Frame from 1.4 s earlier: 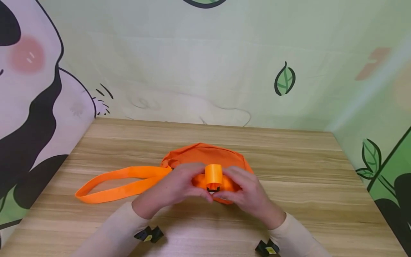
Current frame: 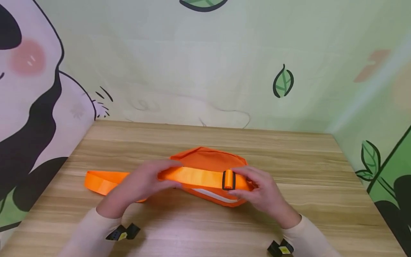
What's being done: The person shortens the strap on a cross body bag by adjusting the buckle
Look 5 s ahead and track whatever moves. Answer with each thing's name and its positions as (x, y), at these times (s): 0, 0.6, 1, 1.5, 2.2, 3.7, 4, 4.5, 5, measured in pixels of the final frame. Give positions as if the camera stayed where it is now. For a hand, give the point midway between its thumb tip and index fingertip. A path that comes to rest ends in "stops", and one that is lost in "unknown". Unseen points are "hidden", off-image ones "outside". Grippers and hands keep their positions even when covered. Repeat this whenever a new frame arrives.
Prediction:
orange cross body bag with strap: (209, 173) (210, 174) (210, 174) (210, 173) (208, 173) (216, 170) stops
left hand: (182, 173) (189, 176) (215, 179) (213, 178) (209, 180) (172, 179) (162, 180) (161, 174) (154, 167)
right hand: (225, 178) (226, 177) (221, 177) (224, 177) (224, 180) (281, 169) (289, 170) (295, 160) (289, 159)

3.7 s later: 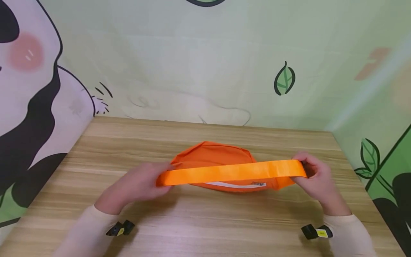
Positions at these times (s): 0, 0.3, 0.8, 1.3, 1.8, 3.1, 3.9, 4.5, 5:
orange cross body bag with strap: (217, 167) (218, 166) (217, 164) (217, 166) (218, 165) (222, 164) (224, 161) (222, 162) (220, 164)
left hand: (173, 176) (163, 177) (161, 171) (154, 165) (153, 171) (154, 171) (153, 171) (147, 179) (147, 181)
right hand: (281, 166) (289, 168) (295, 157) (290, 157) (287, 166) (287, 170) (276, 179) (274, 181) (273, 184)

